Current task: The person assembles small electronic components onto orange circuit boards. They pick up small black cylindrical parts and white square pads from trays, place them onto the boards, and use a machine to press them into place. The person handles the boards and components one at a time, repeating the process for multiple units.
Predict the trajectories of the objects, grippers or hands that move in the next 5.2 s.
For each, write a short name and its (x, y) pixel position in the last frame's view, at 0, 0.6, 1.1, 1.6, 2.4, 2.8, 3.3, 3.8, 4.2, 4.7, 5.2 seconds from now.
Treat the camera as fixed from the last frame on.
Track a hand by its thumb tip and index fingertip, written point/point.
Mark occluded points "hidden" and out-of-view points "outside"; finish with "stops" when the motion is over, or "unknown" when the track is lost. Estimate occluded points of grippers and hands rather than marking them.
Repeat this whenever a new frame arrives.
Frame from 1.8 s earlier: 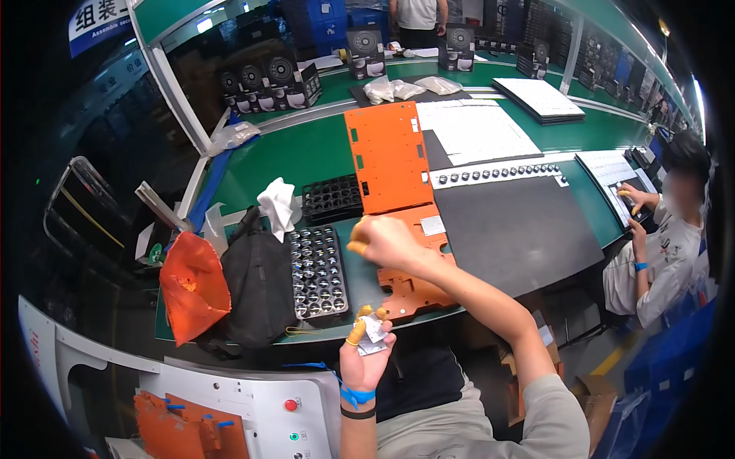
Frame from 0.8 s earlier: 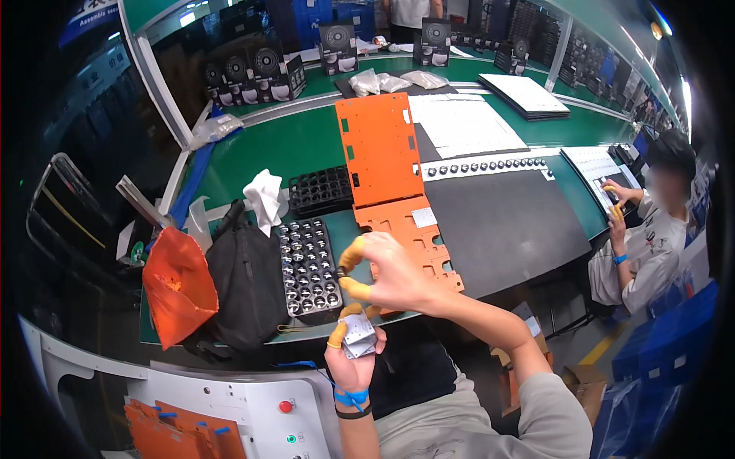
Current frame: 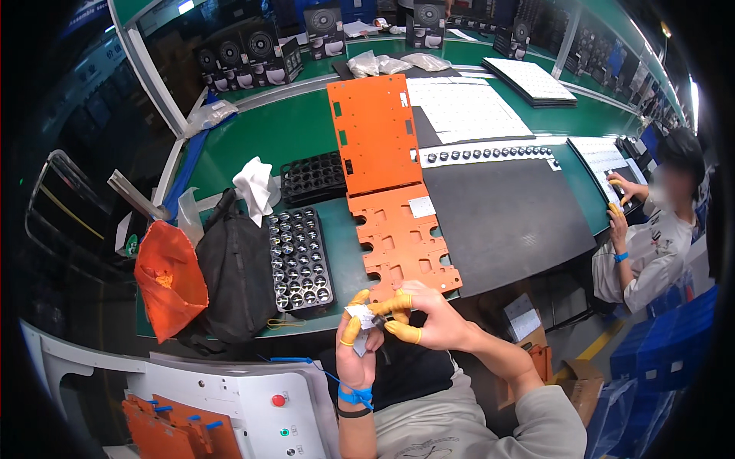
stack of white square boards: (361, 339) (357, 340) (360, 344) (367, 341) (373, 341) (377, 340) (373, 332) (384, 335) (395, 330) (380, 327) (377, 320)
white square board: (363, 316) (368, 313) (375, 320) (384, 320) (391, 320) (394, 322) (387, 315) (392, 307) (445, 230) (438, 230) (433, 235)
black cylindrical part: (379, 320) (393, 324) (390, 313) (390, 313) (395, 314) (397, 312) (394, 309) (400, 305) hidden hidden hidden
left hand: (354, 321)/(361, 295) (364, 319)/(362, 290) (395, 338)/(355, 299) (403, 330)/(372, 301) (406, 326)/(382, 300) (406, 326)/(385, 302) (406, 322)/(376, 298) (383, 316)/(391, 292) (389, 310)/(400, 290) (374, 309)/(385, 290) (370, 304)/(384, 287)
right hand: (391, 326)/(378, 312) (404, 328)/(394, 311) (400, 320)/(392, 301) (398, 322)/(397, 305) (402, 319)/(398, 304) (404, 320)/(400, 303) (401, 320)/(393, 297) (410, 308)/(404, 292) (449, 230)/(456, 227) (441, 229)/(450, 236) (437, 234)/(448, 246)

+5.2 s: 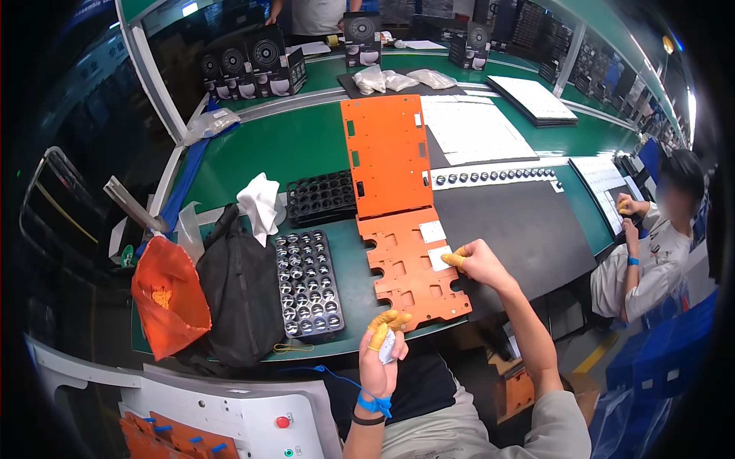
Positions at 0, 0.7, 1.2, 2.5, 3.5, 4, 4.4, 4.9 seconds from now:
stack of white square boards: (387, 345) (387, 345) (381, 353) (358, 379) (362, 368) (358, 379) (349, 380) (360, 380)
white square board: hidden hidden hidden (353, 363) (356, 349) (371, 359) (360, 359) (361, 362)
black cylindrical part: hidden hidden hidden hidden (370, 305) (378, 345) (364, 346) (371, 353)
left hand: (381, 329)/(394, 312) (381, 331)/(393, 311) (370, 342)/(385, 320) (327, 358)/(352, 345) (339, 357)/(345, 323) (374, 377)/(349, 329) (353, 370)/(343, 328) (343, 365)/(360, 332)
right hand: (444, 257)/(455, 269) (443, 256)/(460, 268) (443, 255)/(456, 267) (302, 274)/(315, 263) (376, 315)/(373, 300) (386, 351)/(371, 333) (377, 351)/(363, 335) (392, 354)/(368, 346)

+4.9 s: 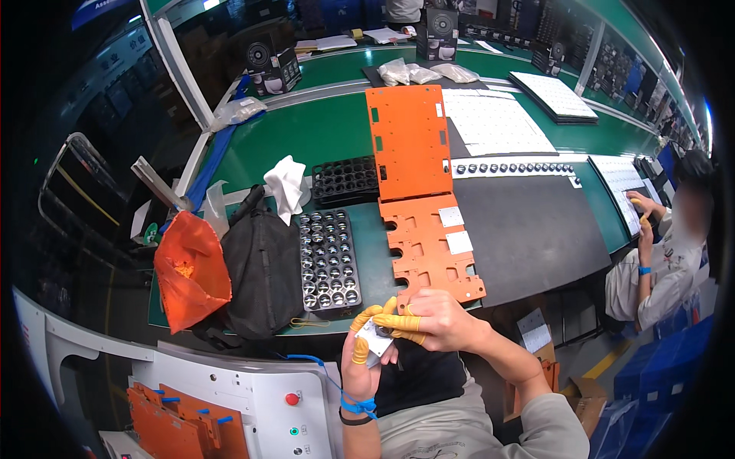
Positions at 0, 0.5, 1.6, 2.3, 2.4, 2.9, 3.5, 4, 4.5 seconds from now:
stack of white square boards: (372, 356) (381, 354) (401, 347) (403, 343) (403, 343) (405, 344) (400, 347) (417, 353) (405, 342)
white square board: (374, 337) (391, 338) (407, 326) (410, 322) (410, 321) (412, 325) (409, 329) (433, 334) (476, 266)
black cylindrical part: (385, 329) (397, 333) (411, 320) (414, 316) (415, 316) (416, 316) (410, 323) (434, 329) hidden
left hand: (357, 338)/(376, 309) (376, 339)/(394, 312) (395, 332)/(399, 303) (398, 329)/(399, 301) (399, 330)/(399, 302) (400, 330)/(399, 298) (396, 329)/(404, 305) (400, 327)/(435, 310) (397, 322)/(420, 301)
right hand: (406, 332)/(383, 321) (419, 337)/(401, 326) (426, 328)/(414, 312) (421, 322)/(413, 302) (422, 321)/(414, 301) (424, 317)/(410, 306) (419, 333)/(409, 310) (436, 333)/(431, 315) (481, 264)/(489, 267)

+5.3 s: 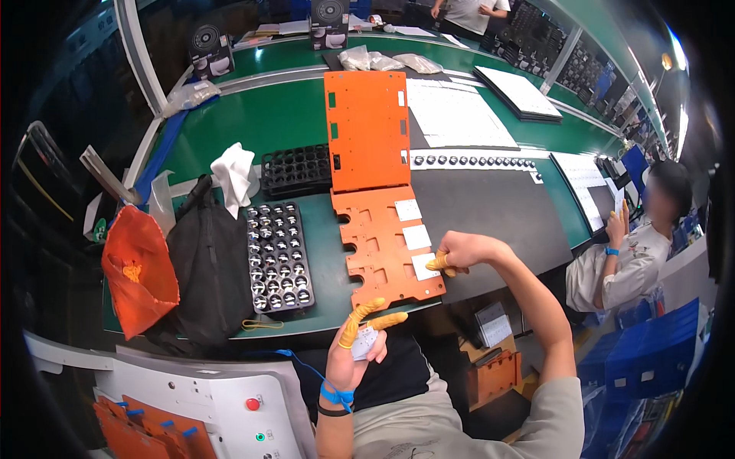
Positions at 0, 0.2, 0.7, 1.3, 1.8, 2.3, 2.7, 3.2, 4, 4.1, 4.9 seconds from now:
stack of white square boards: (364, 342) (367, 346) hidden hidden hidden (367, 343) (329, 344) (337, 348) (317, 369) (318, 369) (319, 361)
white square board: hidden hidden hidden hidden hidden hidden hidden hidden (305, 345) (306, 346) (331, 348)
black cylindrical part: hidden hidden hidden hidden hidden hidden (280, 229) (284, 225) (318, 330) (318, 329) (331, 328)
left hand: (347, 319)/(378, 300) (351, 322)/(382, 304) (426, 299)/(422, 286) (431, 311)/(423, 305) (434, 302)/(427, 288) (369, 338)/(373, 313) (304, 323)/(337, 310) (323, 329)/(338, 314) (288, 352)/(291, 302) (289, 353)/(293, 304) (354, 350)/(316, 327)
right hand: (429, 267)/(449, 272) (433, 264)/(449, 270) (430, 265)/(449, 272) (429, 268)/(449, 276) (437, 267)/(451, 274) (339, 257)/(354, 250) (272, 236)/(285, 221) (274, 234)/(288, 220) (332, 337)/(316, 317) (333, 336)/(316, 316) (342, 339)/(331, 317)

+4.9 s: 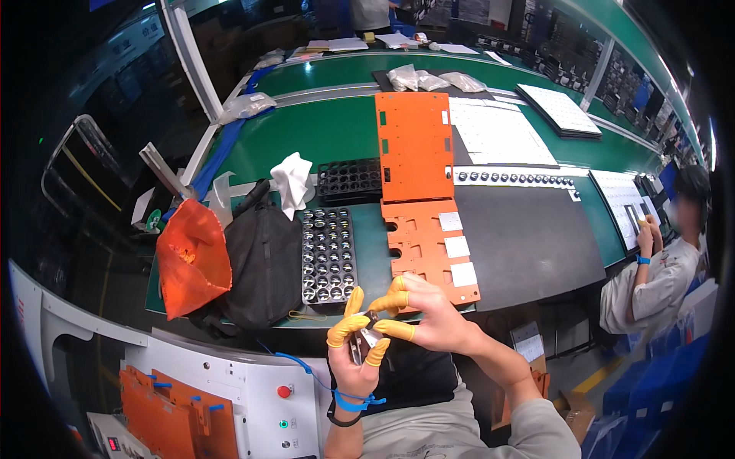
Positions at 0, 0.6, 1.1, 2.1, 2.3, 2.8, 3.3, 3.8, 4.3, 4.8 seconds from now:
stack of white square boards: (357, 349) (358, 346) (367, 329) hidden hidden hidden (357, 347) (342, 367) (363, 367) (345, 347)
white square board: (370, 335) (375, 336) (381, 318) (402, 288) (399, 283) stops
white square board: hidden hidden hidden hidden hidden hidden hidden hidden (372, 351) (350, 322)
black cylindrical part: (372, 319) (377, 321) (385, 310) hidden hidden hidden hidden hidden hidden hidden
black cylindrical part: hidden hidden hidden hidden hidden hidden hidden (327, 223) (332, 221) (369, 310)
left hand: (390, 342)/(359, 318) (393, 343)/(368, 319) (397, 314)/(371, 293) (392, 289)/(383, 290) (389, 284)/(381, 288) (396, 286)/(380, 286) (381, 341)/(376, 332) (348, 378)/(358, 344) (347, 347)/(379, 330) (332, 338)/(335, 301)
right hand: (381, 331)/(373, 310) (386, 331)/(377, 309) (388, 324)/(380, 293) (419, 323)/(418, 302) (419, 323)/(418, 305) (417, 321)/(416, 308) (382, 289)/(378, 277) (322, 229)/(336, 220) (326, 226)/(338, 216) (369, 319)/(370, 294)

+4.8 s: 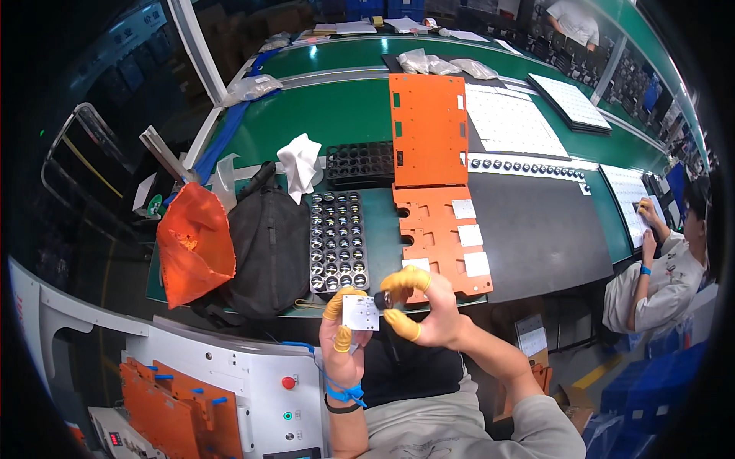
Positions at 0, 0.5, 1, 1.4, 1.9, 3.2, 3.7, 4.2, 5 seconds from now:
white square board: (361, 312) (373, 317) (377, 315) (391, 299) (424, 292) (399, 241) (400, 241) stops
black cylindrical part: (382, 301) (391, 306) (388, 311) (396, 295) hidden hidden hidden hidden hidden
left hand: (342, 330)/(344, 289) (374, 344)/(346, 300) (392, 337)/(357, 299) (401, 314)/(372, 286) (416, 295)/(416, 288) (394, 246)/(384, 248) stops
right hand: (382, 310)/(384, 284) (396, 317)/(386, 291) (398, 322)/(391, 297) (401, 310)/(402, 285) (419, 302)/(418, 279) (439, 283)/(436, 268) stops

